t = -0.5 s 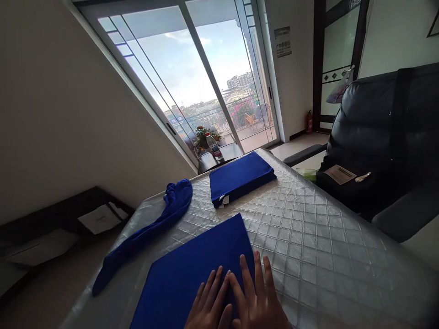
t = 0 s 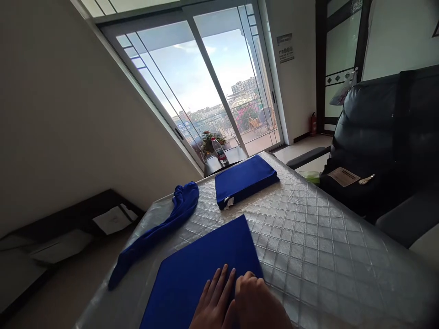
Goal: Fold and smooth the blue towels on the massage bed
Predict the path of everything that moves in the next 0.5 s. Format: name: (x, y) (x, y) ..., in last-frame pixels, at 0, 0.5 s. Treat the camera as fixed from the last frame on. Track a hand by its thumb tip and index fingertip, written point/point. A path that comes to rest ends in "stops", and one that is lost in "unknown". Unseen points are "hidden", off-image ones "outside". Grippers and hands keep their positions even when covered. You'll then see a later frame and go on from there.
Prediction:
right hand: (234, 296)/(234, 278) (218, 314)/(214, 282)

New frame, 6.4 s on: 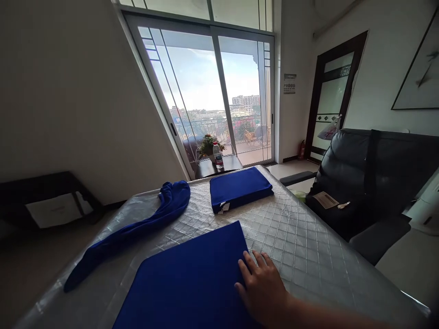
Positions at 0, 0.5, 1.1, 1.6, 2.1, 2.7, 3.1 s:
right hand: (233, 285)/(235, 261) (236, 281)/(236, 255) (235, 280)/(237, 253) (229, 259)/(230, 240) (225, 240)/(231, 224) stops

